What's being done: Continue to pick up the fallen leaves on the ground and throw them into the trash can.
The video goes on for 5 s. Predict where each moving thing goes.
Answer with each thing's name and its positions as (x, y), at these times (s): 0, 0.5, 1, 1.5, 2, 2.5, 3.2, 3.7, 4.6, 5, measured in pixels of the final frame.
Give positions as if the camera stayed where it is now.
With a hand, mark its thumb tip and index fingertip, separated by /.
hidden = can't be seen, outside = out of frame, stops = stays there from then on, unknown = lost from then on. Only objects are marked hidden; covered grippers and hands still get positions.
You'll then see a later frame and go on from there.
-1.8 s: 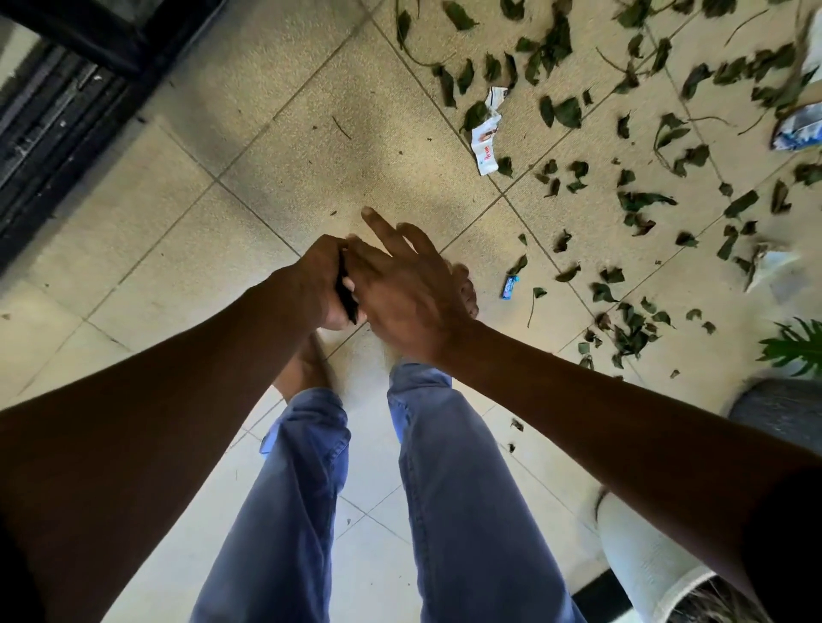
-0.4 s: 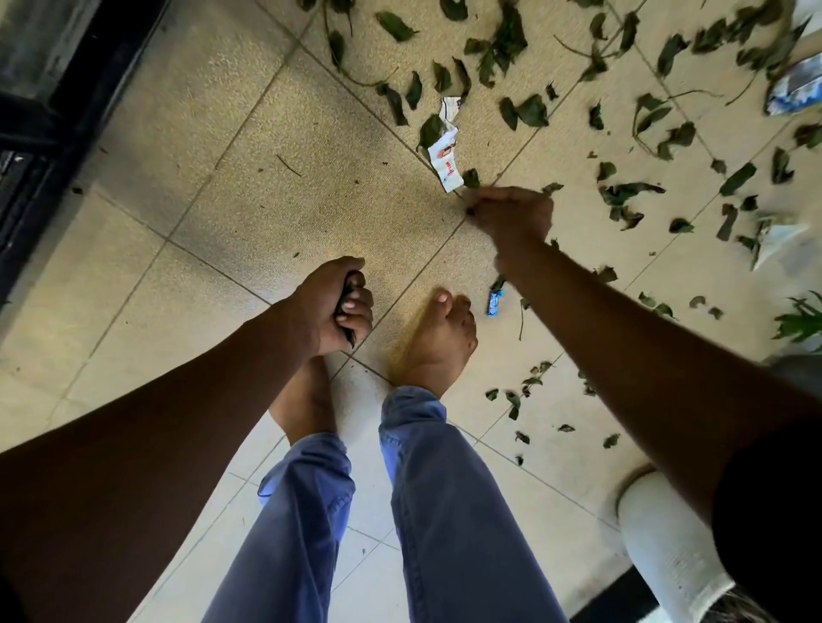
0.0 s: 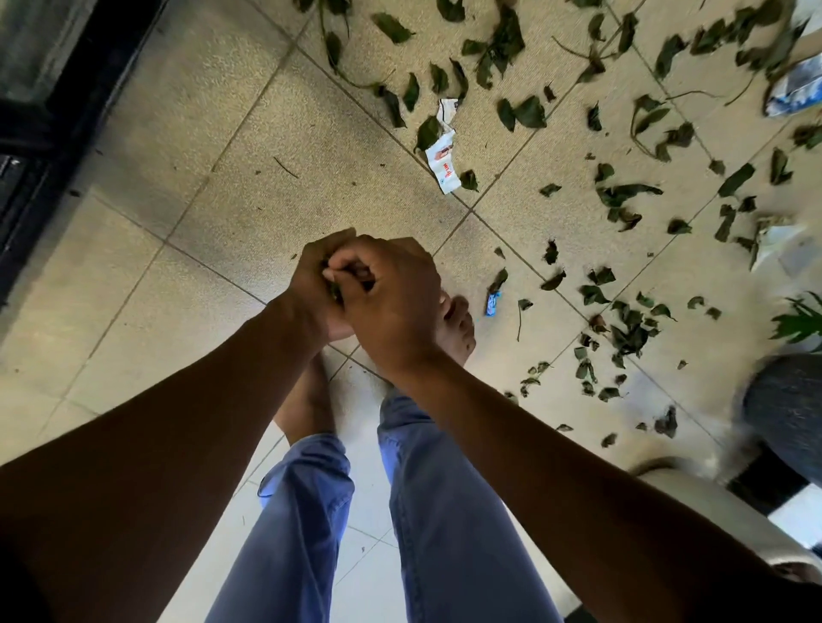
first bunch of dry green leaves: (338, 290) (343, 270) (352, 296) (326, 295) (306, 320) (306, 337) (304, 328) (298, 320) (305, 317) (316, 313)
torn white wrapper with red print: (443, 154) (443, 154) (443, 154) (443, 154) (442, 158) (408, 193) (315, 217) stops
clump of dark green leaves: (502, 41) (502, 41) (502, 41) (502, 41) (502, 41) (502, 41) (502, 41) (502, 41) (503, 31) (519, 11)
left hand: (356, 242)/(366, 265) (351, 239)/(338, 251) (351, 233)/(354, 266) (313, 235)/(334, 277) (321, 255)/(303, 290) (330, 277)/(304, 307) (329, 269)/(303, 299) (325, 262)/(298, 290) (334, 264)/(307, 292) (345, 255)/(318, 281)
right hand: (338, 271)/(337, 268) (423, 220)/(408, 206) (460, 201)/(461, 194) (336, 279)/(318, 275) (436, 118)/(471, 120) (424, 191)/(452, 176) (423, 141)/(414, 136) (394, 117)/(395, 104) (454, 90)/(448, 81) (522, 22)/outside

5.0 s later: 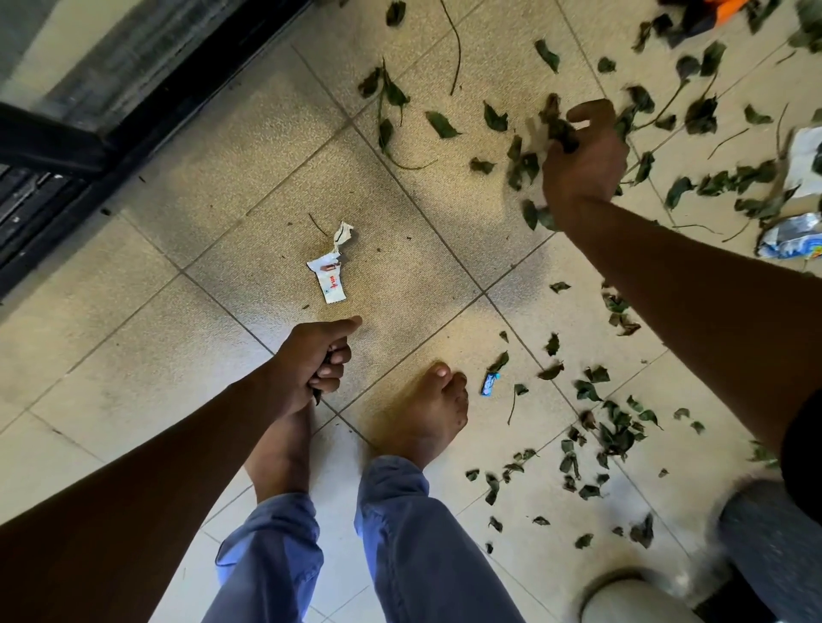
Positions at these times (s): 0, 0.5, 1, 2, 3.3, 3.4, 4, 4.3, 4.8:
first bunch of dry green leaves: (320, 372) (321, 377) (331, 381) (459, 321) (347, 237) (342, 233) (307, 254) (337, 238) (361, 251)
curved leafy stem: (385, 134) (385, 134) (385, 134) (385, 134) (385, 134) (385, 134) (394, 109) (426, 131) (479, 167)
clump of dark green leaves: (555, 134) (530, 149) (502, 190) hidden hidden hidden hidden hidden hidden
left hand: (359, 319)/(329, 342) (356, 322)/(328, 347) (365, 327)/(337, 351) (461, 257)/(493, 279) unknown
right hand: (558, 146)/(570, 119) (503, 182)/(556, 79) (518, 201)/(511, 180) (477, 345)/(475, 333) (363, 215)/(356, 177) (384, 178)/(363, 153) (414, 160)/(399, 151) (425, 178)/(410, 177) (498, 132)/(492, 110)

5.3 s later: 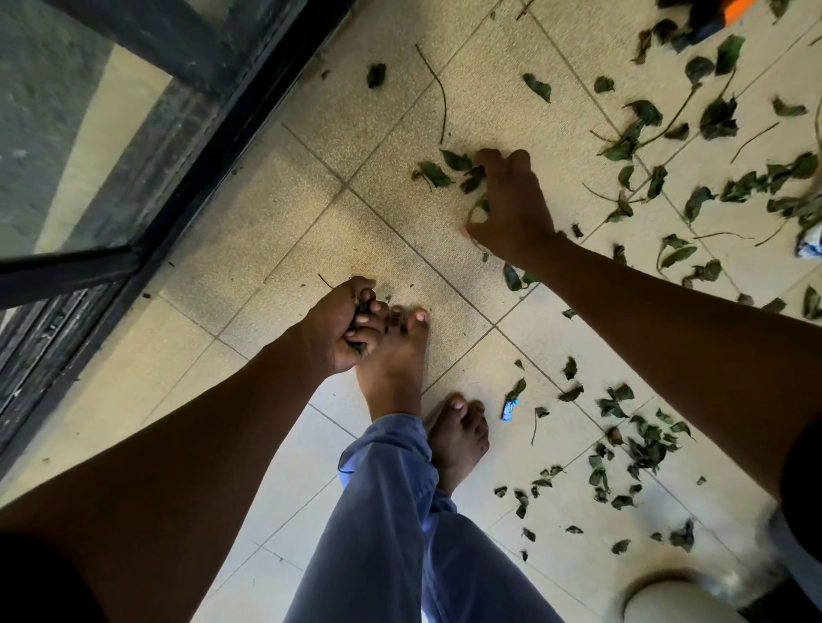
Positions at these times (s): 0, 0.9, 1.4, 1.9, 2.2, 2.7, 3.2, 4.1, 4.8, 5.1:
first bunch of dry green leaves: (360, 324) (347, 326) (381, 345) (518, 325) (503, 298) (494, 321) (482, 362) (424, 313) (418, 315) (391, 329)
curved leafy stem: (475, 208) (425, 221) (436, 192) (461, 196) (463, 197) (457, 199) (455, 200) (455, 200) (455, 200) (429, 187)
pointed green leaf: (434, 173) (448, 188) hidden hidden hidden hidden hidden hidden hidden hidden
left hand: (378, 286)/(362, 297) (370, 291)/(355, 302) (400, 306)/(385, 320) (526, 272)/(546, 317) (503, 254)/(543, 296) (495, 250)/(517, 302) (490, 267)/(564, 373) (434, 264)/(431, 279) (441, 249)/(429, 266) (411, 263)/(401, 281)
right hand: (462, 234)/(480, 162) (474, 210)/(457, 199) (456, 253)/(461, 245) (544, 334)/(534, 312) (523, 370)/(507, 333) (533, 358)/(516, 352) (493, 355)/(502, 341) (538, 282)/(585, 244) (518, 272)/(503, 261) (453, 213)/(446, 210)

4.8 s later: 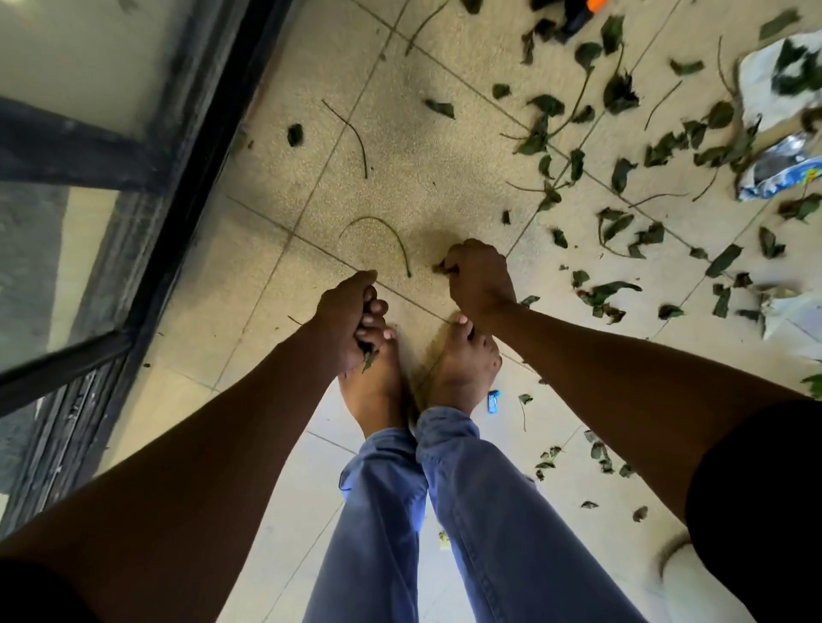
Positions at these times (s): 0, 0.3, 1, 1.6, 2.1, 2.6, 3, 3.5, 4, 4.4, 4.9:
first bunch of dry green leaves: (366, 340) (347, 357) (324, 364) (304, 353) (312, 363) (311, 380) (355, 402) (273, 542) outside outside outside
curved leafy stem: (385, 224) (360, 221) (357, 215) (355, 210) (360, 218) (365, 225) (347, 325) hidden hidden hidden hidden
thin bare twig: (355, 134) (355, 134) (355, 134) (331, 110) (299, 159) (294, 179) (324, 256) hidden hidden hidden hidden
small dark curled leaf: (295, 135) (295, 135) (295, 135) (295, 135) (295, 135) (309, 163) (344, 290) hidden hidden hidden hidden
left hand: (378, 276)/(364, 296) (356, 293)/(344, 314) (329, 309)/(315, 330) (310, 303)/(294, 324) (315, 307)/(301, 331) (318, 318)/(302, 344) (361, 339)/(355, 358) (280, 414)/(268, 506) outside outside outside
right hand: (464, 277)/(449, 269) (388, 239)/(381, 237) (379, 245)/(367, 243) (353, 136)/(346, 129) (320, 149)/(319, 147) (315, 161)/(316, 163) (343, 290)/(339, 283) (267, 547)/(214, 528) outside outside outside

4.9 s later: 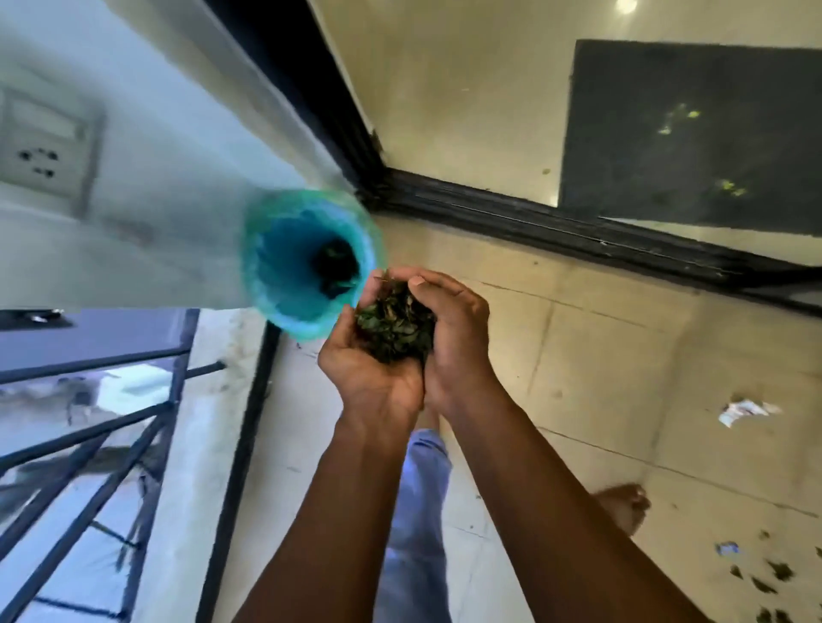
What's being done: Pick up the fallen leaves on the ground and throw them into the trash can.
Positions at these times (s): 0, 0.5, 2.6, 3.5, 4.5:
first bunch of dry green leaves: (394, 322) (292, 279) hidden hidden hidden
second bunch of dry green leaves: hidden hidden outside (695, 598) (734, 585)
left hand: (359, 309)/(385, 279) (223, 273)/(270, 277) (757, 599)/(743, 580) (721, 551)/(707, 545) (754, 583)/(730, 594)
right hand: (405, 293)/(394, 284) (315, 232)/(296, 252) (675, 600)/(676, 621) (686, 594)/(711, 613) (740, 598)/(748, 601)

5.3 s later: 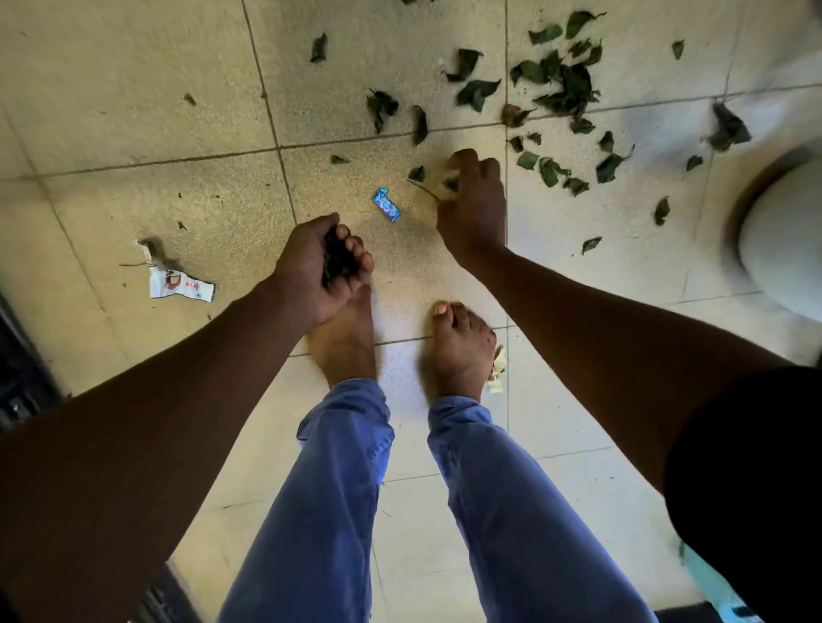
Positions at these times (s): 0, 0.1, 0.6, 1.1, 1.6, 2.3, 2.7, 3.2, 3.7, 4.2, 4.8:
second bunch of dry green leaves: (337, 257) (334, 261) (329, 275) (328, 244) (298, 236) (271, 255) (261, 264) (193, 283) (178, 152) (416, 184) (414, 188)
left hand: (342, 219)/(343, 234) (339, 224)/(339, 240) (332, 238)/(333, 254) (324, 213)/(340, 212) (301, 208)/(295, 208) (268, 223)/(258, 232) (260, 234)/(247, 242) (219, 229)/(236, 210) (240, 52)/(228, 82) (440, 145)/(426, 151) (434, 150)/(424, 157)
right hand: (458, 217)/(457, 171) (445, 206)/(436, 160) (421, 215)/(418, 212) (339, 214)/(337, 204) (325, 208)/(298, 187) (329, 173)/(331, 122) (344, 160)/(323, 156) (190, 255)/(146, 244) (165, 173)/(153, 50) (548, 292)/(591, 309) (582, 259)/(611, 248)

